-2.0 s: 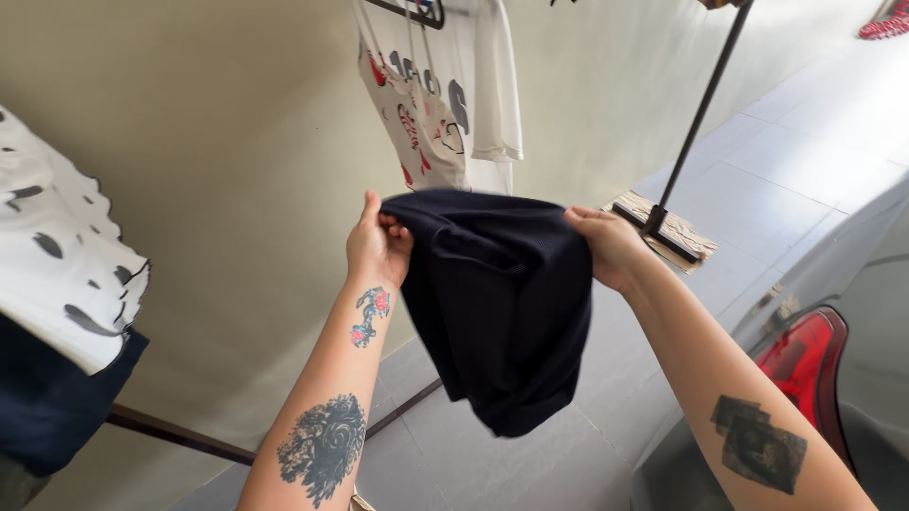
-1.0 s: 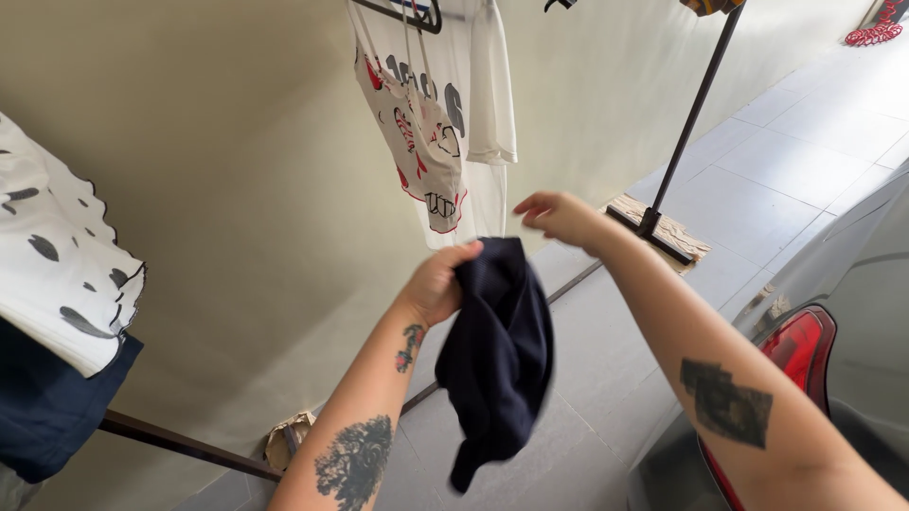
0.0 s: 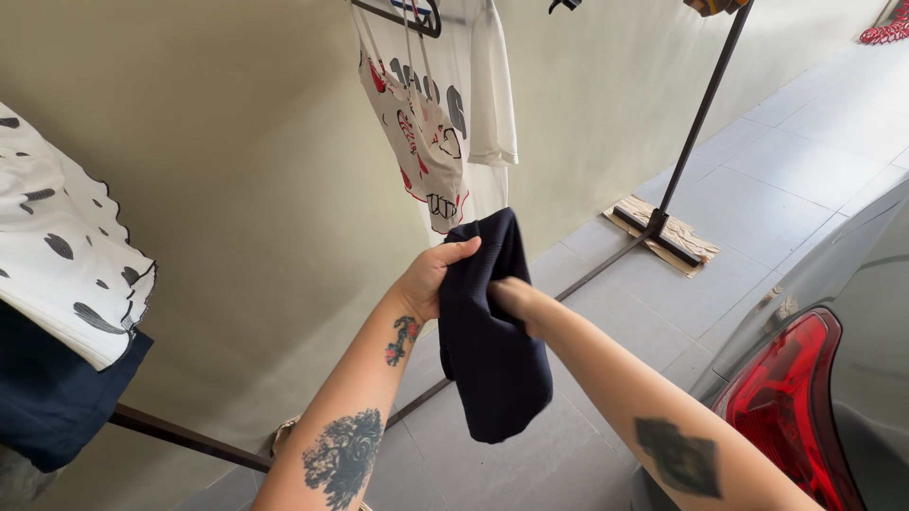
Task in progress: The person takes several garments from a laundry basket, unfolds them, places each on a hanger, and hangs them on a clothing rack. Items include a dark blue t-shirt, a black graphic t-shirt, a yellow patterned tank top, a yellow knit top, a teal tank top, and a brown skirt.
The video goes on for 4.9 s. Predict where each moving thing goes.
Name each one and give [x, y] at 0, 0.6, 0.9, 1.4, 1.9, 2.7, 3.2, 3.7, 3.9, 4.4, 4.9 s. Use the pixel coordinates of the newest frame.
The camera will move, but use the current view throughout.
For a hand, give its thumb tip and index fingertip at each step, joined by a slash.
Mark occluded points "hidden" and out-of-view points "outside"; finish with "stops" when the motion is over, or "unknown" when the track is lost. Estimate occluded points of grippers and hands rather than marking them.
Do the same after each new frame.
dark blue t-shirt: [490, 334] [490, 325] [499, 338] [495, 328] [492, 299] [469, 299] [551, 257] [551, 191] [543, 189] [533, 233] [516, 270]
orange plastic hanger: hidden hidden hidden hidden hidden outside outside outside outside outside [584, 162]
left hand: [474, 236]/[493, 250] [409, 251]/[421, 252] [459, 207]/[500, 218] [437, 297]/[432, 301] [403, 207]/[413, 207] [417, 212]/[432, 186] [545, 112]/[550, 114] [542, 86]/[545, 87] [533, 88]/[538, 87] [535, 121]/[550, 119] [502, 184]/[552, 156]
right hand: [483, 289]/[472, 301] [610, 183]/[620, 169] [493, 256]/[494, 207] [524, 198]/[517, 183] [552, 191]/[544, 198] [580, 218]/[568, 205] [599, 82]/[597, 83] outside outside [748, 22]/outside [727, 240]/[687, 201]

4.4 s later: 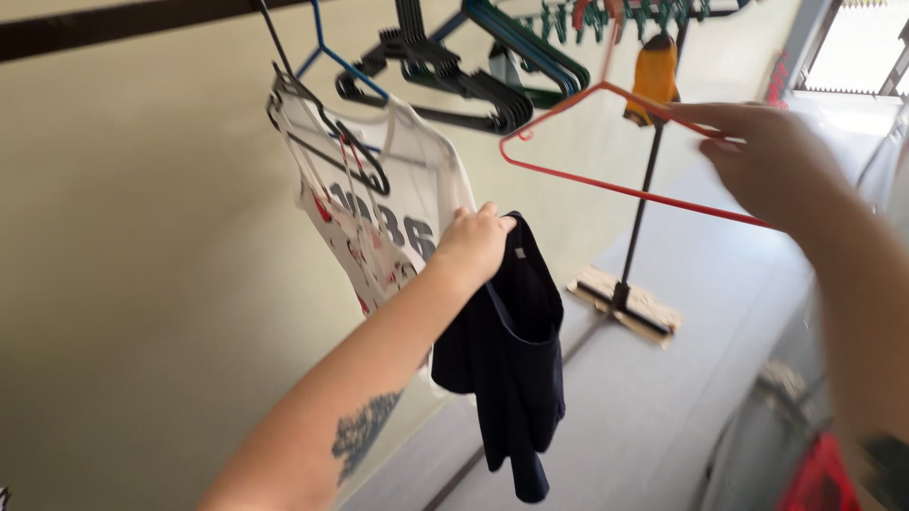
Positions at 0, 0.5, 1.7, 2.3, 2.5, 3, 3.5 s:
dark blue t-shirt: [508, 355] [497, 400] [466, 435] [537, 425] [535, 451] [514, 466] [516, 437]
orange plastic hanger: [625, 135] [616, 432] [579, 393] outside [624, 472] [560, 465] outside
left hand: [492, 233]/[506, 227] [467, 308]/[516, 269] [435, 320]/[447, 302] [448, 329]/[479, 320] [434, 310]/[443, 295] [409, 319]/[417, 303] [352, 311]/[357, 294]
right hand: [703, 147]/[678, 108] [752, 406]/[691, 352] [665, 364]/[670, 352] [740, 332]/[736, 325] [711, 346]/[707, 310] [664, 325]/[658, 319] [631, 278]/[626, 260]

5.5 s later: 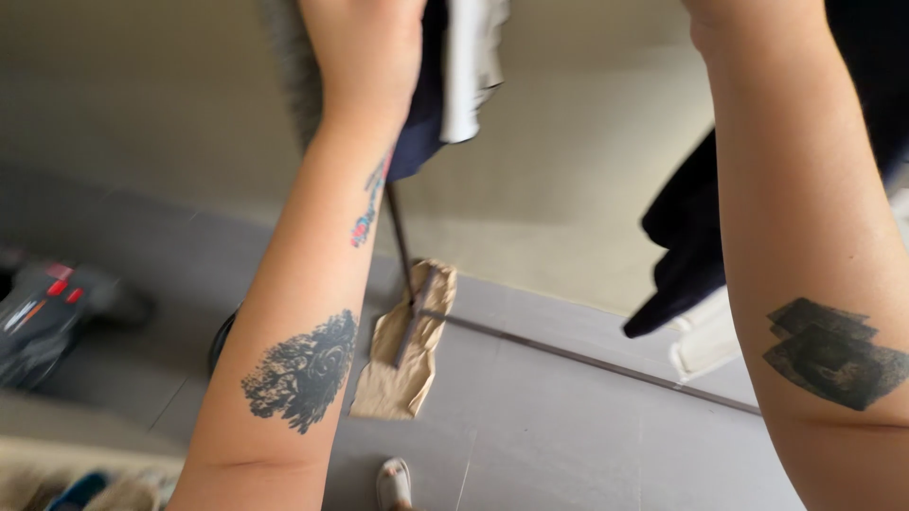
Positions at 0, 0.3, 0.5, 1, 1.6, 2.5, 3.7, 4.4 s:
black "I love Macau" t-shirt: hidden [273, 339] [273, 339] [273, 339] [294, 351] [268, 244] [524, 304] [607, 361]

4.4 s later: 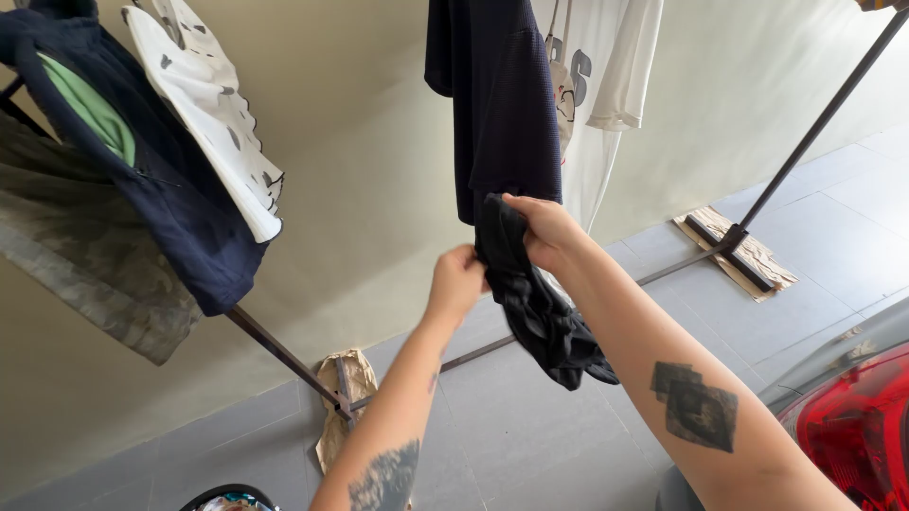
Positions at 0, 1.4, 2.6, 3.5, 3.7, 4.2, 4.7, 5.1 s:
black "I love Macau" t-shirt: [540, 305] [557, 292] [564, 297] [548, 309] [541, 317] [583, 278] [587, 253] [607, 322]
left hand: [485, 257]/[497, 252] [517, 283]/[513, 262] [532, 214]/[555, 230] [522, 240]/[546, 252] [496, 240]/[517, 255] [474, 224]/[450, 215] [598, 254]/[594, 250] [578, 191]/[591, 205]
right hand: [507, 192]/[496, 201] [604, 200]/[589, 197] [593, 222]/[608, 197] [549, 275]/[532, 286] [596, 242]/[577, 251] [670, 114]/[656, 99] [576, 127]/[562, 103] [624, 323]/[637, 319]

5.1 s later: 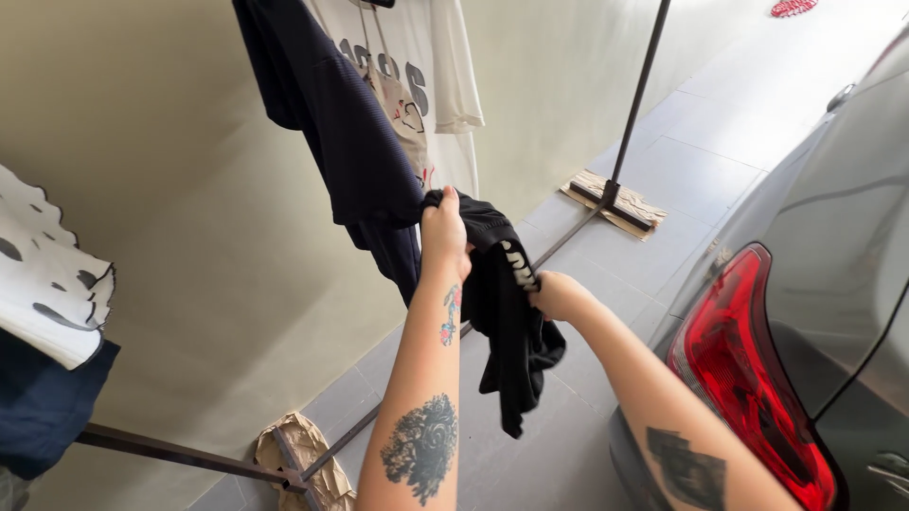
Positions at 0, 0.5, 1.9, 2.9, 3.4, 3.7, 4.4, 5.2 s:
black "I love Macau" t-shirt: [508, 305] [500, 289] [482, 288] [493, 306] [531, 229] [548, 207] [516, 154] [512, 201]
left hand: [447, 191]/[465, 200] [507, 238]/[482, 234] [400, 237]/[402, 242] [424, 256]/[428, 259] [486, 81]/[493, 65] [540, 46]/[542, 36] [499, 58]/[505, 46] [496, 67]/[496, 69]
right hand: [528, 300]/[538, 292] [506, 172]/[509, 177] [601, 189]/[603, 178] [545, 163]/[537, 171] [651, 102]/[643, 107] [618, 6]/[611, 10] outside outside

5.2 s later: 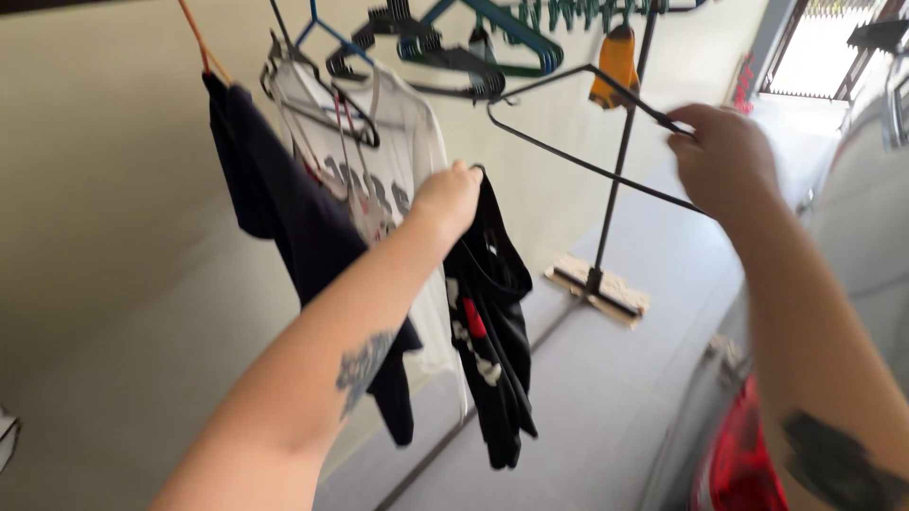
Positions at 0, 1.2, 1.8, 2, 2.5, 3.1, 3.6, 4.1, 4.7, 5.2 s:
black "I love Macau" t-shirt: [490, 319] [506, 406] [429, 391] [428, 401] [430, 437] [425, 442] [400, 426] [361, 436] [267, 276] [215, 279]
black plastic hanger: [604, 121] [597, 262] [506, 272] [427, 256] [414, 258] [423, 252] [369, 249] [288, 232] [197, 71] [120, 92]
left hand: [470, 183]/[469, 182] [463, 232]/[457, 232] [371, 263]/[353, 263] [315, 289]/[291, 296] [296, 286]/[270, 298] [239, 294]/[229, 304] [255, 290]/[256, 261] [206, 272]/[188, 236] [158, 242]/[154, 213] [121, 235]/[106, 201]
right hand: [666, 139]/[665, 118] [679, 293]/[687, 277] [549, 338]/[535, 329] [591, 315]/[577, 297] [568, 297]/[557, 292] [524, 263]/[523, 248] [483, 241]/[485, 225] [381, 241]/[390, 238] [217, 75]/[251, 73] [155, 75]/[194, 80]

